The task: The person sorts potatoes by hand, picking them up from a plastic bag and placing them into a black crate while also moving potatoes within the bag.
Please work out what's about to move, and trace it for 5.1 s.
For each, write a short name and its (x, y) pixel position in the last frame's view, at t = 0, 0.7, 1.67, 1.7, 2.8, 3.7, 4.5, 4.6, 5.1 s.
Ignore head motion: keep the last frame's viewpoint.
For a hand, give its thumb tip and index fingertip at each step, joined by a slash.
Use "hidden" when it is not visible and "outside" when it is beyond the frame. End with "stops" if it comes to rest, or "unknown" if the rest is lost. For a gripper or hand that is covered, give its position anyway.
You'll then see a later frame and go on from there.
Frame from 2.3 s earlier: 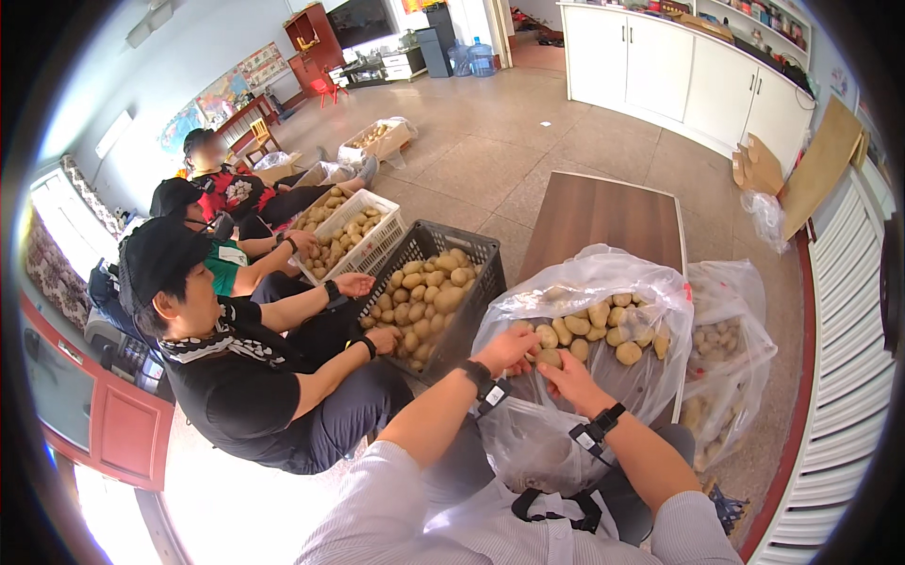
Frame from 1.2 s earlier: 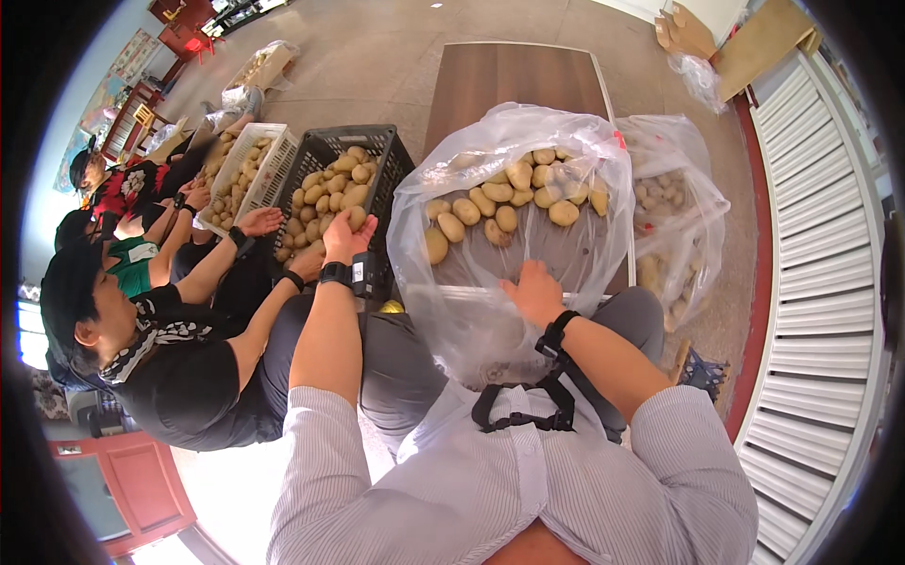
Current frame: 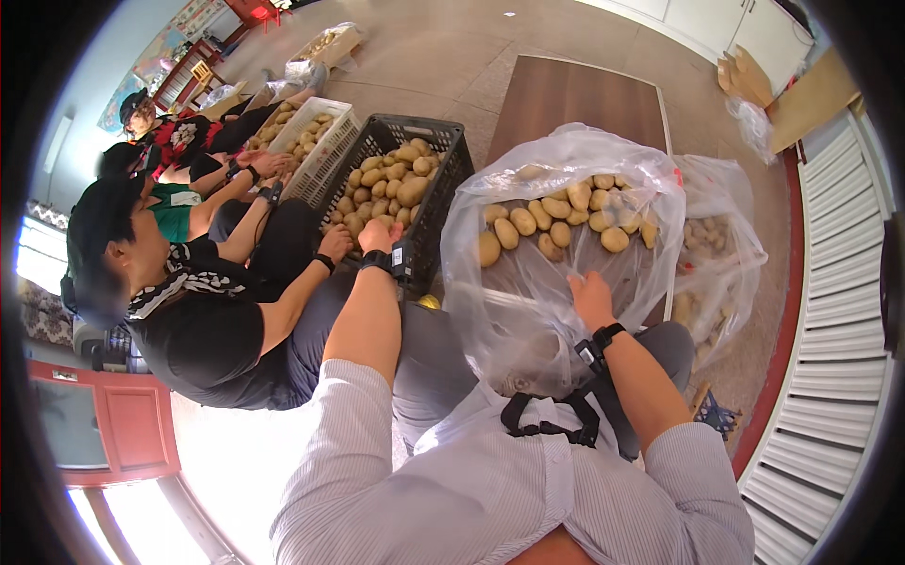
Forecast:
left hand: (397, 222)/(382, 229) (403, 220)/(391, 224) (402, 195)/(409, 193) (411, 191)/(418, 190) (436, 186)/(440, 186) (511, 214)/(511, 210) (505, 209)/(505, 200) (504, 207)/(502, 200) (492, 203)/(493, 200)
right hand: (576, 273)/(585, 276) (555, 303)/(563, 309) (553, 310)/(563, 313) (557, 311)/(566, 314) (595, 262)/(610, 244) (630, 231)/(639, 230) (581, 162)/(591, 153) (586, 157)/(598, 145) (560, 213)/(560, 195)

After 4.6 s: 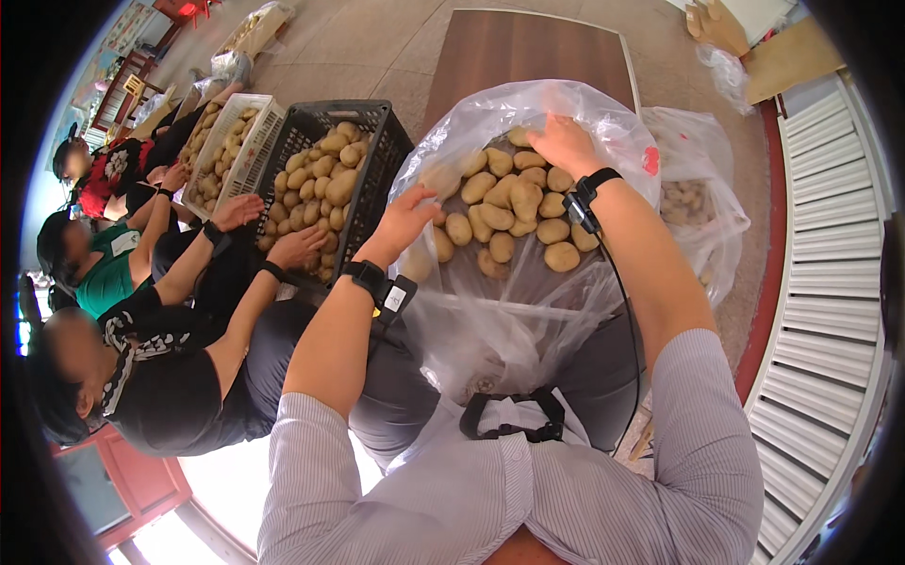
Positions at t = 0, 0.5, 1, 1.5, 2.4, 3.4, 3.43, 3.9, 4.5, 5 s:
left hand: (437, 205)/(435, 192) (423, 200)/(426, 195) (417, 218)/(418, 218) (413, 220)/(417, 215) (419, 214)/(419, 210) (417, 206)/(416, 206) (417, 206)/(416, 206) (417, 201)/(417, 199) (422, 200)/(423, 203) (426, 201)/(428, 203)
right hand: (531, 132)/(546, 114) (503, 206)/(500, 185) (430, 274)/(423, 260) (427, 274)/(413, 262) (441, 276)/(436, 251) (451, 233)/(441, 223) (452, 235)/(442, 224) (457, 241)/(450, 235) (462, 242)/(457, 237) (462, 225)/(454, 206)

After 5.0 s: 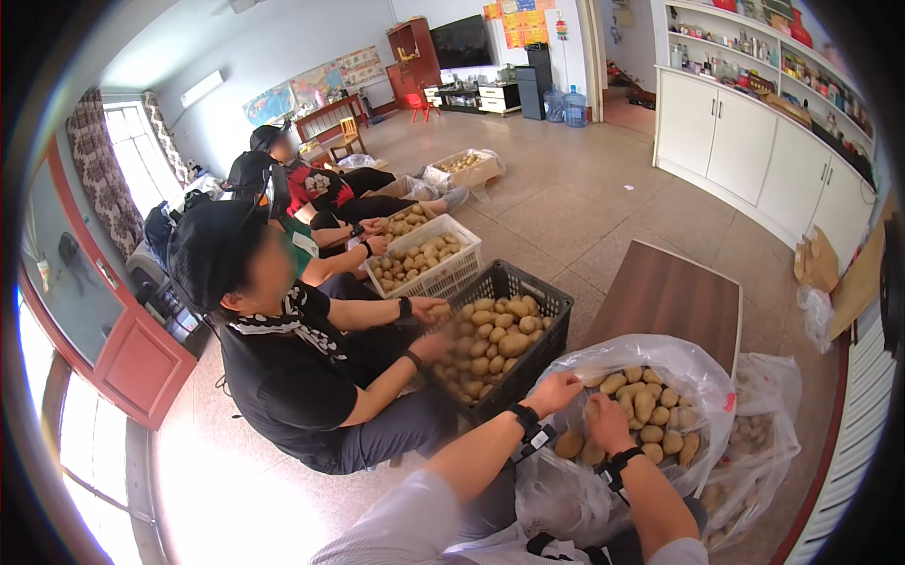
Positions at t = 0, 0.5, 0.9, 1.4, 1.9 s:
small oval tan potato: (591, 410) (584, 408) (538, 366) (480, 361) hidden
left hand: (581, 382)/(578, 384) (593, 389)/(593, 397) (535, 353)/(541, 358) (482, 356)/(480, 350) (488, 366)/(476, 360)
right hand: (591, 409)/(592, 394) (598, 396)/(589, 401) (608, 424)/(604, 428) (593, 450)/(599, 437) (598, 467)/(604, 446)

